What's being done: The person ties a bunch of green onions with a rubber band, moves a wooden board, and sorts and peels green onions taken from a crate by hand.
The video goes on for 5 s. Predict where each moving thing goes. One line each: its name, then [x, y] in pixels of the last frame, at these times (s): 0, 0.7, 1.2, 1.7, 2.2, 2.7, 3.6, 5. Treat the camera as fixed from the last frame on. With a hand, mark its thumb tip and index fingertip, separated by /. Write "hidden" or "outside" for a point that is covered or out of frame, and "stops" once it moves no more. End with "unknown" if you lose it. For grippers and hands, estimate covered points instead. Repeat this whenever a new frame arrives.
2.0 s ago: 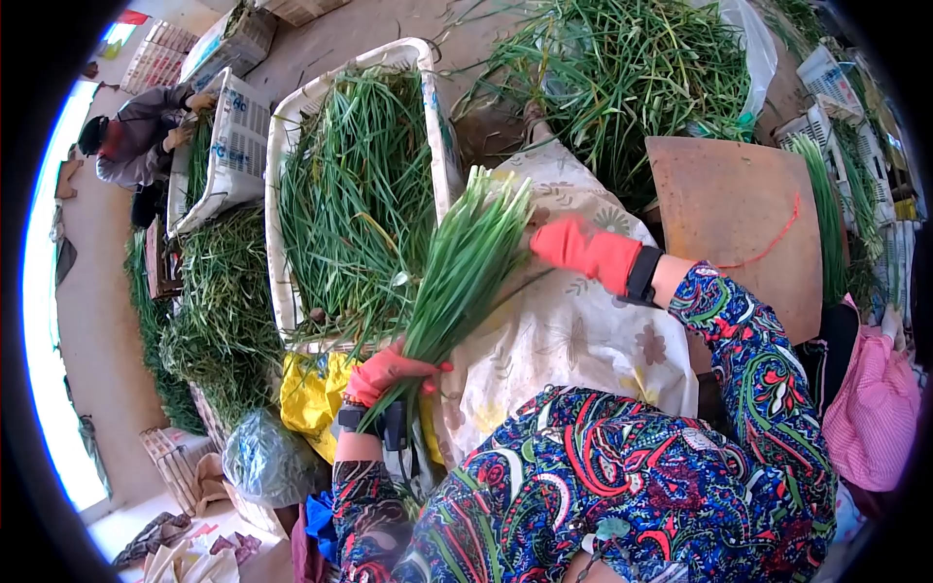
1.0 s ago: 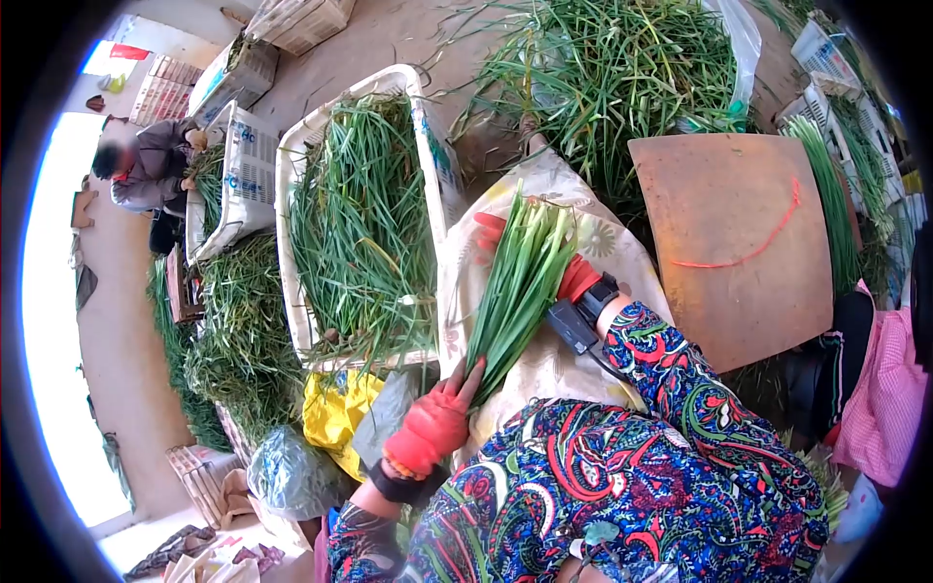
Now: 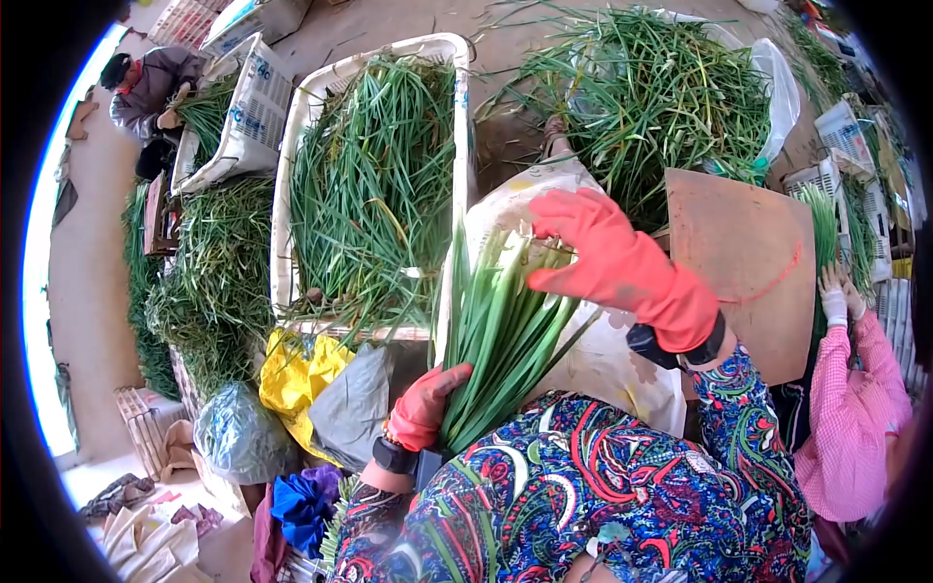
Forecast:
left hand: [457, 370]/[474, 364] [463, 379]/[472, 355] [461, 373]/[474, 360] [464, 384]/[464, 355] [499, 392]/[493, 350] [485, 384]/[482, 351] [448, 371]/[473, 352] [491, 411]/[486, 354]
right hand: [539, 276]/[542, 227] [599, 132]/[589, 128] [511, 267]/[522, 278] [686, 58]/[668, 52] [515, 269]/[525, 263] [571, 277]/[562, 264] [594, 234]/[599, 275] [566, 269]/[563, 269]

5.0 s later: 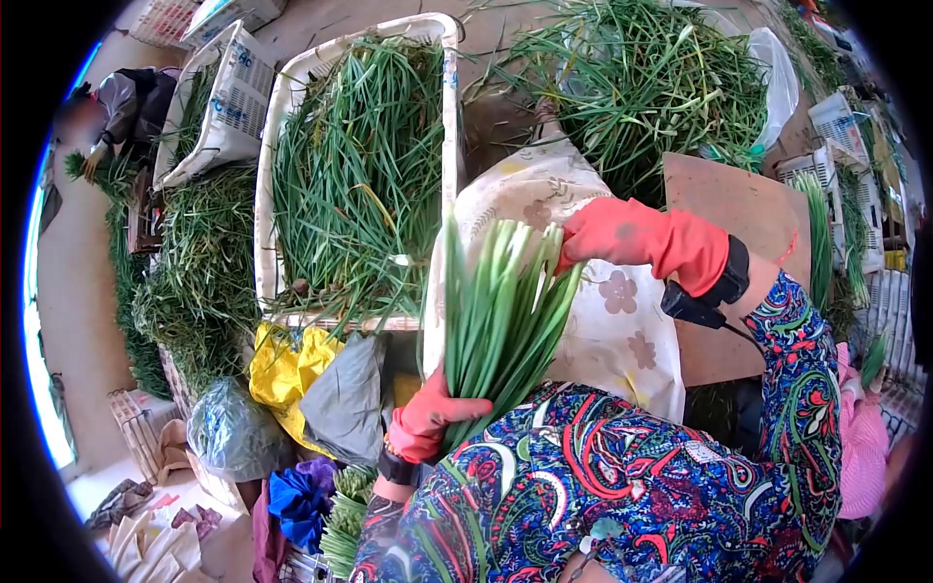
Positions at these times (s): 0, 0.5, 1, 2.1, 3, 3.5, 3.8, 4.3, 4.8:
thick bunch of green onions: [500, 321] [501, 314] [501, 314] [490, 289] [463, 291] [368, 205] [411, 248] [416, 257] [424, 251]
left hand: [488, 407]/[480, 347] [491, 408]/[477, 347] [493, 406]/[479, 341] [493, 361]/[461, 295] [418, 296]/[414, 265] [345, 294]/[410, 266] [425, 306]/[484, 291] [450, 324]/[474, 296] [466, 316]/[480, 295]
right hand: [565, 257]/[561, 257] [618, 66]/[603, 72] [569, 189]/[572, 188] [562, 180]/[509, 168] [480, 127]/[451, 141] [357, 373]/[334, 358] [446, 376]/[422, 361] [515, 212]/[524, 234] [516, 230]/[512, 256]

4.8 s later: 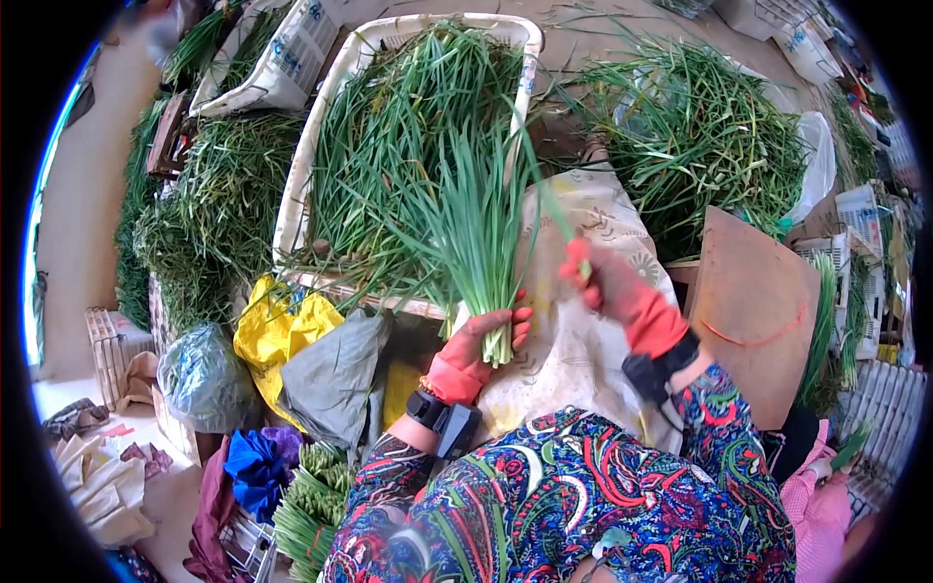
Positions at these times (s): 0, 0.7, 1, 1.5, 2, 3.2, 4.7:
thick bunch of green onions: [478, 240] [465, 253] [472, 266] [486, 262] [489, 262] [485, 252] [513, 221]
left hand: [507, 314]/[520, 297] [475, 378]/[485, 363] [482, 397]/[492, 384] [475, 400]/[490, 390] [486, 394]/[496, 378] [463, 368]/[467, 339] [352, 275]/[371, 229]
right hand: [575, 243]/[563, 267] [540, 193]/[524, 174] [524, 201]/[522, 213] [532, 211]/[530, 225] [533, 230]/[522, 247] [707, 132]/[695, 126] [412, 303]/[359, 211]

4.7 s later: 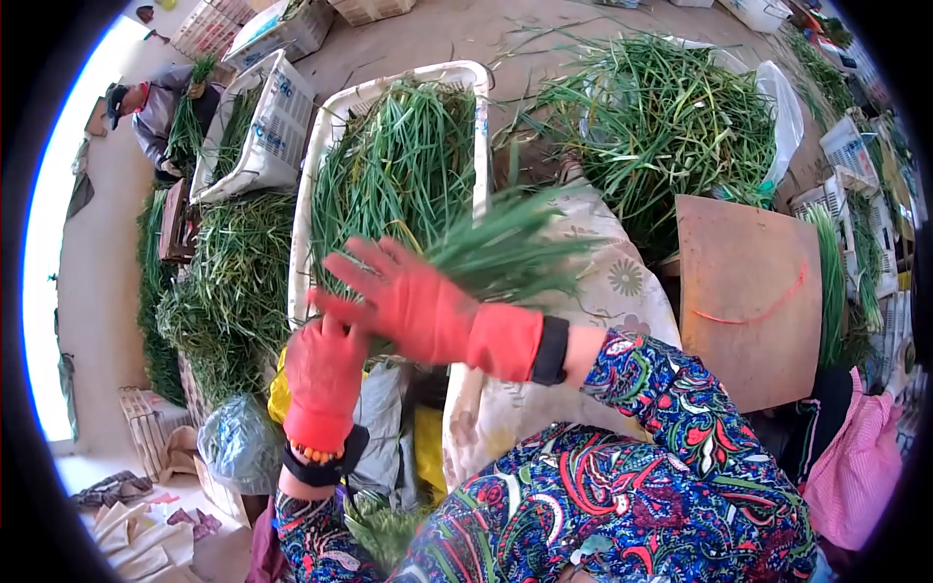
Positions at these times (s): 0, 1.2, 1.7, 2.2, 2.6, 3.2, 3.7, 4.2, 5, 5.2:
thick bunch of green onions: [474, 262] [781, 296] [780, 310] stops
thin bunch of green onions: hidden hidden hidden hidden hidden [377, 140] [329, 153] [413, 184] [415, 368] [480, 347]
left hand: [342, 334]/[349, 295] [421, 361]/[416, 323] [358, 276]/[352, 259] [372, 187]/[356, 178] [341, 180]/[316, 166] [382, 136]/[362, 121] [347, 146]/[328, 137] [423, 209]/[409, 167] [350, 326]/[394, 275] [433, 373]/[503, 363]
right hand: [389, 350]/[324, 287] [771, 297]/[802, 274] [572, 228]/[565, 215] [481, 199]/[477, 201] [495, 142]/[486, 148] [501, 133]/[493, 138] [439, 156]/[444, 120] [436, 121]/[440, 106] [467, 225]/[428, 213] [530, 207]/[484, 205]

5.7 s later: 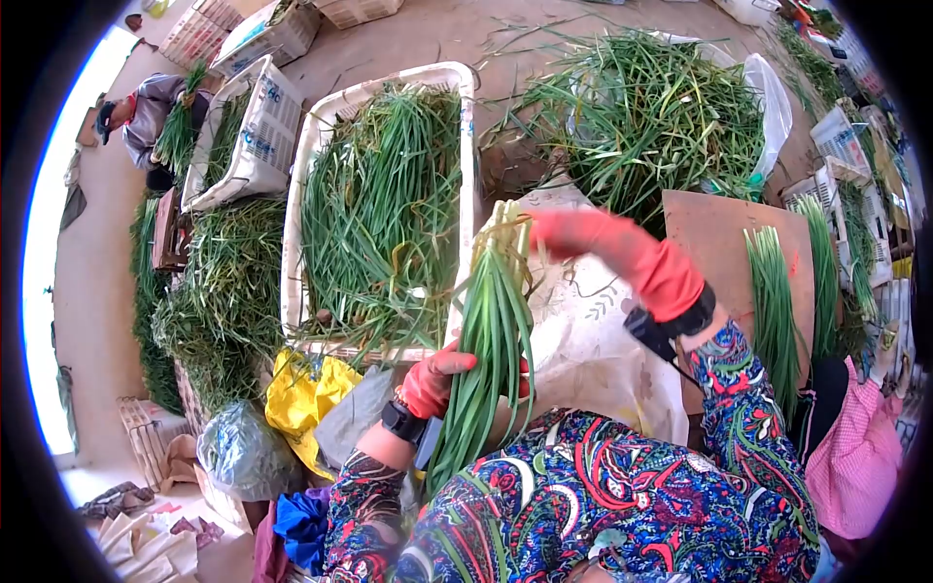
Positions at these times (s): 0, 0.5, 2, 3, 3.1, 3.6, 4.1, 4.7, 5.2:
thin bunch of green onions: [490, 335] [479, 341] [484, 345] [473, 347] [470, 347] [466, 342] [441, 358] [470, 355] [461, 353]
left hand: [470, 361]/[518, 341] [463, 365]/[503, 343] [459, 313]/[508, 309] [479, 331]/[481, 309] [459, 324]/[471, 316] [453, 312]/[482, 314] [445, 358]/[466, 338] [470, 346]/[495, 320] [447, 358]/[489, 338]
right hand: [536, 220]/[527, 214] [590, 154]/[590, 140] [511, 292]/[512, 296] [502, 281]/[507, 295] [504, 273]/[507, 293] [532, 212]/[522, 235] [575, 188]/[581, 189] [496, 268]/[518, 285] [700, 54]/[682, 56]

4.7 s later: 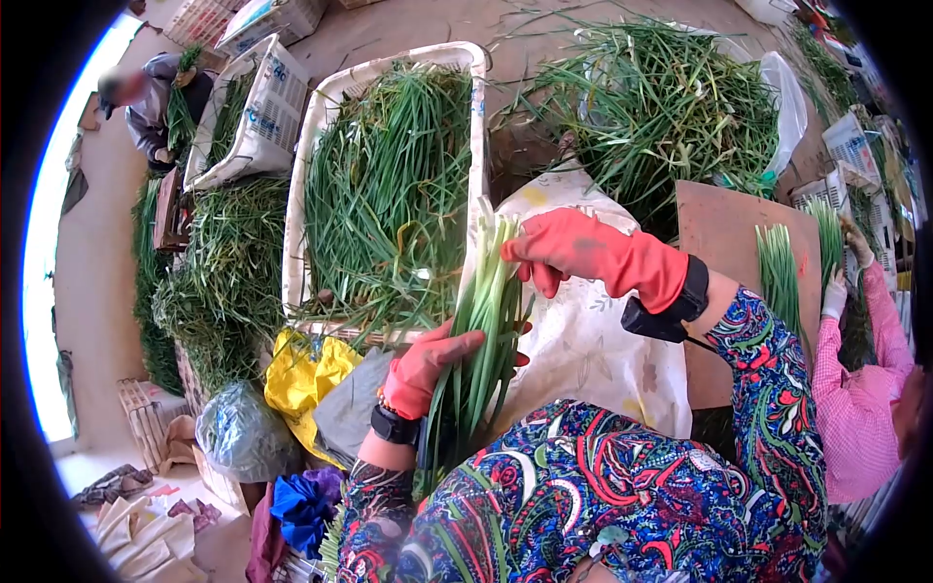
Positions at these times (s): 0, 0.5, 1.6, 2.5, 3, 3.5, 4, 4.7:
thin bunch of green onions: [475, 343] [467, 340] [470, 342] [463, 329] [465, 330] [455, 351] [466, 353] [444, 327]
left hand: [476, 333]/[502, 307] [452, 345]/[495, 325] [450, 331]/[497, 328] [461, 305]/[473, 284] [478, 314]/[476, 285] [460, 337]/[471, 313] [469, 333]/[490, 331] [464, 300]/[471, 254]
right hand: [506, 253]/[527, 271] [721, 47]/[703, 47] [603, 186]/[590, 133] [494, 227]/[493, 203] [503, 221]/[481, 183] [634, 67]/[627, 72] [513, 269]/[481, 213] [468, 141]/[440, 156]

